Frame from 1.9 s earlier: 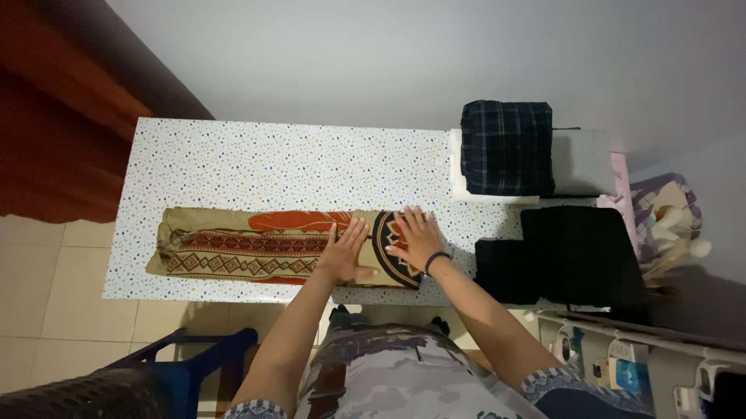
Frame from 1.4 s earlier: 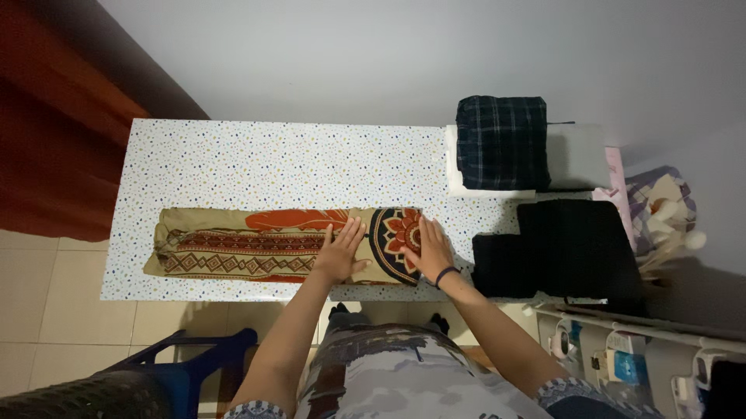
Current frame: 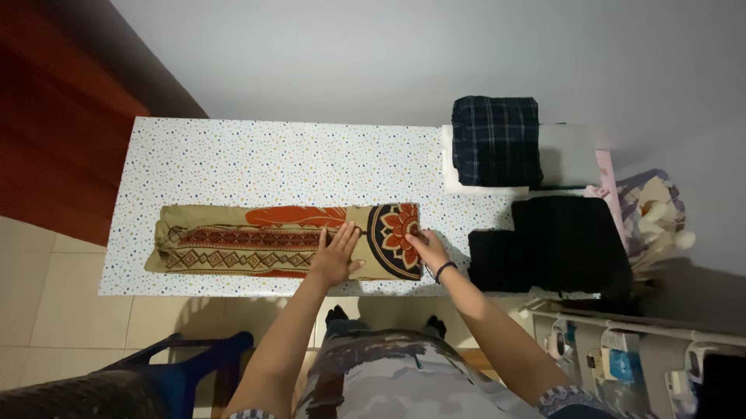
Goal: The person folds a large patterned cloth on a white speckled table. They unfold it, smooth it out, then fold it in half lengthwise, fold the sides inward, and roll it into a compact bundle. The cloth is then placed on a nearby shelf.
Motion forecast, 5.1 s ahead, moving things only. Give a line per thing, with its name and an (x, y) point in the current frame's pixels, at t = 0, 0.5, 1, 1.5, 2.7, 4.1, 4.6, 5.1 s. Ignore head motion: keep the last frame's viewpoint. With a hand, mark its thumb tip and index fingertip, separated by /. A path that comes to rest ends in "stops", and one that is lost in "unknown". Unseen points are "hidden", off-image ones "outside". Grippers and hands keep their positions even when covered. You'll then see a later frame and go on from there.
tan and orange patterned cloth: (288, 242) (300, 239) (287, 237) (284, 236) (273, 251) (280, 253) (293, 250) (312, 251)
left hand: (364, 262)/(357, 230) (370, 255)/(364, 226) (359, 221)/(356, 207) (331, 225)/(322, 216) (324, 262)/(317, 235) (323, 266)/(307, 239) (331, 257)/(317, 226) (354, 257)/(342, 226)
right hand: (409, 236)/(414, 237) (413, 232)/(410, 232) (393, 221)/(388, 222) (347, 243)/(350, 235) (343, 293)/(335, 232) (359, 255)/(364, 253) (373, 245)/(372, 244) (385, 241)/(379, 233)

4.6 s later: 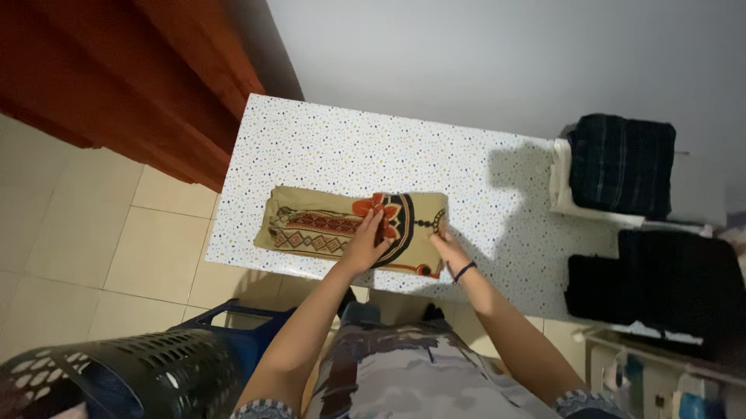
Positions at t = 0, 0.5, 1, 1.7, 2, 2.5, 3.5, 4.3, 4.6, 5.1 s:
tan and orange patterned cloth: (353, 230) (375, 234) (360, 235) (357, 235) (355, 237) (361, 243) (357, 234) (334, 233) (333, 235) (339, 239)
left hand: (391, 242)/(379, 210) (417, 245)/(406, 212) (400, 231)/(386, 207) (341, 229)/(335, 218) (354, 240)/(345, 213) (363, 274)/(356, 220) (340, 227)/(328, 227) (304, 220)/(304, 220) (298, 225)/(302, 224) (330, 229)/(320, 201)
right hand: (430, 235)/(427, 234) (446, 233)/(440, 224) (408, 234)/(408, 236) (379, 249)/(379, 222) (370, 251)/(369, 218) (368, 271)/(366, 222) (384, 232)/(392, 228) (352, 248)/(362, 214) (342, 259)/(346, 223) (345, 239)/(351, 208)

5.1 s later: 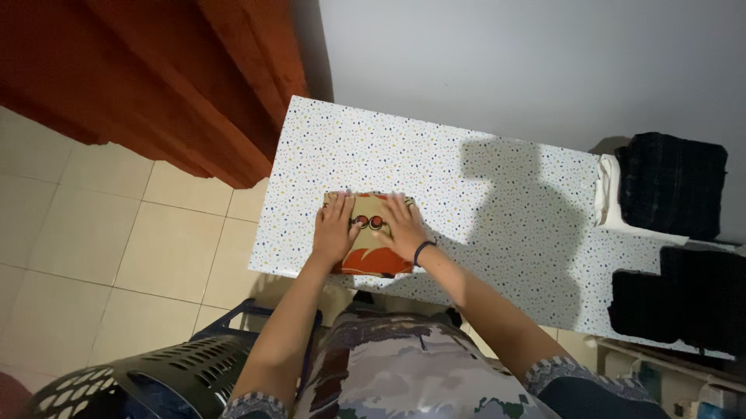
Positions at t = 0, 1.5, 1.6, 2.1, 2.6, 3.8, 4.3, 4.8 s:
tan and orange patterned cloth: (368, 233) (377, 230) (375, 230) (376, 231) (392, 232) (508, 285) (564, 352) (590, 411)
left hand: (360, 223)/(350, 194) (331, 201)/(321, 209) (335, 201)/(325, 213) (356, 218)/(352, 225) (369, 211)/(371, 209) (501, 255)/(490, 244) (568, 320)/(550, 300) (598, 377)/(580, 360)
right hand: (374, 233)/(381, 202) (390, 220)/(401, 219) (391, 218)/(403, 217) (391, 213)/(395, 223) (411, 217)/(409, 215) (545, 282)/(542, 278) (609, 363)/(599, 357) outside

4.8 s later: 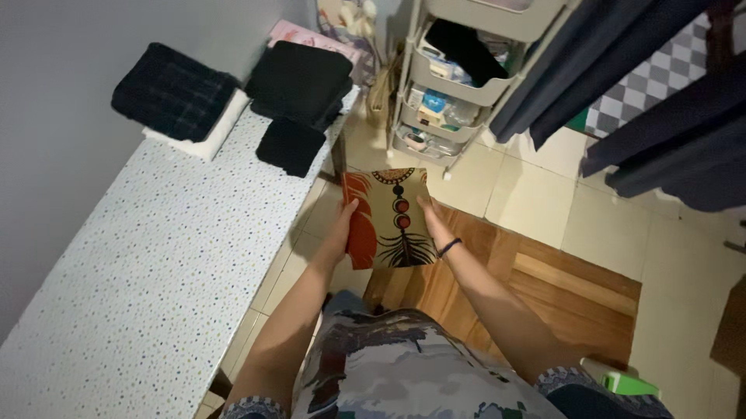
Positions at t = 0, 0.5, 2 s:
tan and orange patterned cloth: (389, 218) (394, 191) (300, 62)
left hand: (355, 201)/(352, 195) (358, 169)/(358, 168) (253, 41)/(254, 42)
right hand: (421, 197)/(422, 194) (429, 170)/(427, 169) (324, 36)/(332, 35)

